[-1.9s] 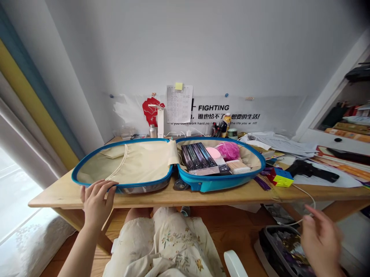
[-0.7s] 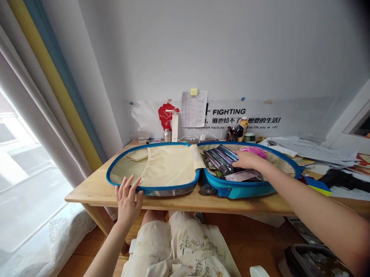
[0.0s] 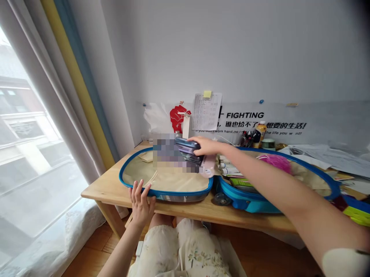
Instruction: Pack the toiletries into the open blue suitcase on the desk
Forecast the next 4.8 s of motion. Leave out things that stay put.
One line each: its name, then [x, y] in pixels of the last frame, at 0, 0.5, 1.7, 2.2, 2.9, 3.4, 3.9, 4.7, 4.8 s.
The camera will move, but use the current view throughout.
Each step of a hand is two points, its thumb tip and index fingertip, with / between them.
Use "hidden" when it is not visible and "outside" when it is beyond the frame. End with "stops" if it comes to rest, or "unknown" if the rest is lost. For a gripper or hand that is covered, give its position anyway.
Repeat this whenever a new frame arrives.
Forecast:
packaged makeup brush set: [184, 154] [160, 161] stops
round pink puff: [251, 165] [251, 165] [251, 165] [232, 148] [180, 153] [186, 155] stops
soft white packet: [256, 173] [256, 173] [256, 173] [256, 173] [256, 173] [256, 173] [248, 167] [213, 144] [172, 157]
right hand: [196, 152]/[187, 140] [169, 161]/[161, 154] [237, 161]/[242, 155] [226, 156]/[228, 144] [184, 160]/[179, 155] [200, 144]/[199, 144] [239, 169]/[247, 160] [217, 151]/[219, 138] [176, 162]/[175, 151]

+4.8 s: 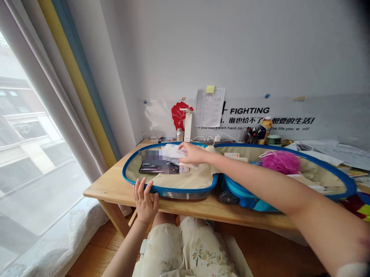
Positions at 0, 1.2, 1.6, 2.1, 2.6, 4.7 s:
soft white packet: [175, 154] [150, 172] stops
magenta bath pouf: [282, 162] [277, 165] [272, 155] [174, 147] [141, 157] [143, 157]
pack of cotton swabs: [309, 183] [309, 183] [309, 183] [309, 183] [309, 183] [175, 173]
right hand: [179, 160]/[178, 148] [252, 154]/[264, 145] [261, 152]/[268, 146] [178, 151]/[174, 140] [144, 167]/[140, 150] [177, 180]/[167, 163]

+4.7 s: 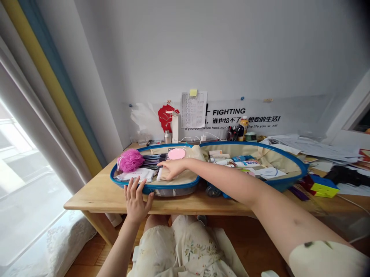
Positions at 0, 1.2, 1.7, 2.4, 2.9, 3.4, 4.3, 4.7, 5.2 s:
slim green packet: [236, 173] [236, 173] [231, 173] [211, 149] [154, 164] [156, 168] stops
slim green packet: hidden hidden hidden [237, 172] [237, 172] [234, 172] [229, 171] [226, 166] [170, 153]
right hand: [166, 181]/[155, 165] [244, 174]/[239, 169] [244, 177]/[241, 173] [215, 153]/[214, 151] [153, 164]/[155, 162] [171, 151]/[171, 151] [237, 176]/[234, 169] [231, 170]/[235, 166] [172, 153]/[174, 156]

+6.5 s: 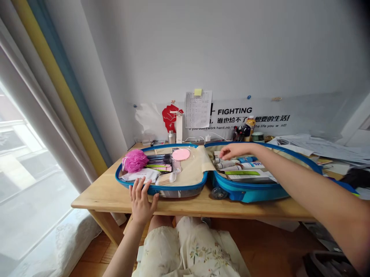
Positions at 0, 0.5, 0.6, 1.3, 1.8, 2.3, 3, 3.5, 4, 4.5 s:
slim green packet: [242, 172] [237, 172] [237, 173] [186, 152] [160, 161] stops
long white carton: [246, 177] [246, 177] [246, 177] [246, 177] [246, 177] [243, 175] [242, 174] [243, 172] [241, 150] [171, 142]
right hand: [219, 162]/[220, 159] [243, 179]/[241, 172] [243, 179]/[242, 172] [187, 156]/[190, 154] [155, 159]/[158, 159] [175, 148]/[175, 146] [258, 180]/[245, 173] [262, 177]/[245, 170] [258, 151]/[243, 144] [182, 147]/[178, 138]

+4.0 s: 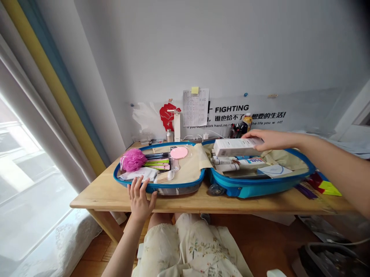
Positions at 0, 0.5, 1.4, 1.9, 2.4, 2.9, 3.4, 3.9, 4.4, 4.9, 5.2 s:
long white carton: [237, 146] [169, 140] [151, 148] stops
black cylindrical bottle: [250, 177] [250, 177] [250, 177] [250, 177] [220, 168] [181, 157] [154, 176] [167, 175] stops
white cosmetic tube: hidden hidden [228, 172] [228, 172] [228, 172] [228, 172] [228, 172] [228, 172] [228, 172] [228, 172] [231, 165]
left hand: [153, 189]/[148, 178] [154, 190]/[148, 178] [154, 190]/[149, 178] [153, 189]/[148, 178] [154, 190]/[148, 178] [154, 190]/[148, 177] [154, 189]/[146, 176] [160, 176]/[162, 167] [159, 182]/[162, 169] [159, 184]/[160, 171] [160, 185]/[161, 172]
right hand: [254, 148]/[240, 141] [180, 145]/[176, 137] [158, 151]/[157, 144] [232, 161]/[229, 159] unknown

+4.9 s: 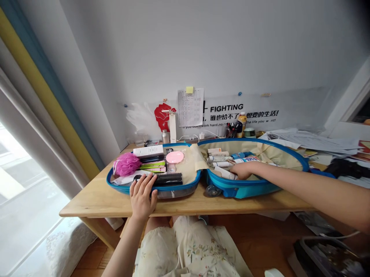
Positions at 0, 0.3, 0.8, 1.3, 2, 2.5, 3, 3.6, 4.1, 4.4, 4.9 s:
white cosmetic tube: [224, 173] [227, 166] [173, 157] [146, 171] stops
small white bottle: [218, 159] [218, 159] [218, 159] [218, 159] [217, 159] [217, 149] [157, 162] [149, 164] stops
small pale tube: [220, 154] [220, 154] [220, 154] [220, 154] [220, 154] [220, 154] [220, 154] [218, 156] [215, 158] [214, 158] [174, 148]
right hand: [236, 183]/[233, 179] [238, 172]/[243, 168] [181, 160]/[180, 161] [150, 170]/[156, 169] [224, 170]/[223, 163] [217, 155]/[221, 152] [155, 167]/[163, 164] [167, 144]/[171, 149] [217, 164]/[217, 157] [219, 164]/[218, 157] [177, 153]/[180, 152]

